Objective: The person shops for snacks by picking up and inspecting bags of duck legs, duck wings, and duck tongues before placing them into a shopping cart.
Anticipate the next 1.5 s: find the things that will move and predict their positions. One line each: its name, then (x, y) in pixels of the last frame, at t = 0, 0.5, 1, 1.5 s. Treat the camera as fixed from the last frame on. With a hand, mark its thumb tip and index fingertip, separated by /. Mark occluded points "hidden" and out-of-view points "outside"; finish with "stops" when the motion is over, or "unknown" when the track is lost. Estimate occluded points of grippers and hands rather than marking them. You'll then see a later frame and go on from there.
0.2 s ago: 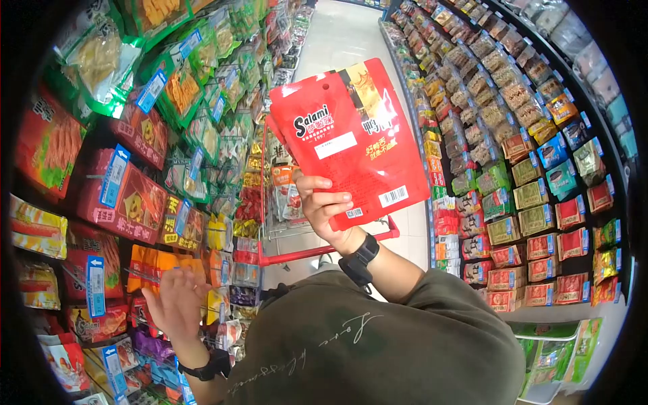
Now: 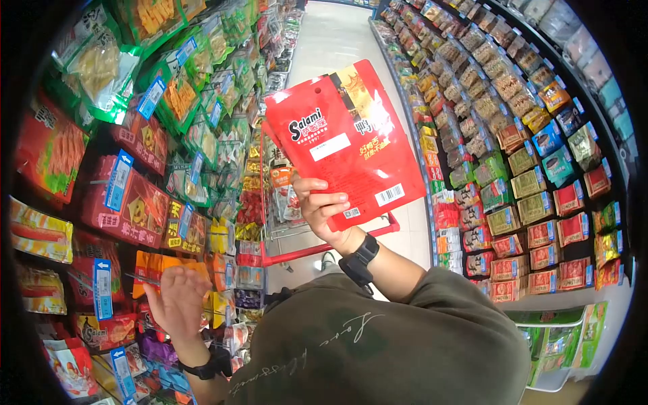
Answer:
stack of red Salami duck tongue bags: (344, 145) (334, 177) (256, 193) (297, 197)
left hand: (142, 285)/(175, 272) (183, 267)/(228, 250) (275, 230)/(248, 210) (291, 218)/(274, 209)
right hand: (315, 176)/(321, 182) (326, 202)/(303, 200) (299, 213)/(301, 185) (322, 191)/(310, 183)

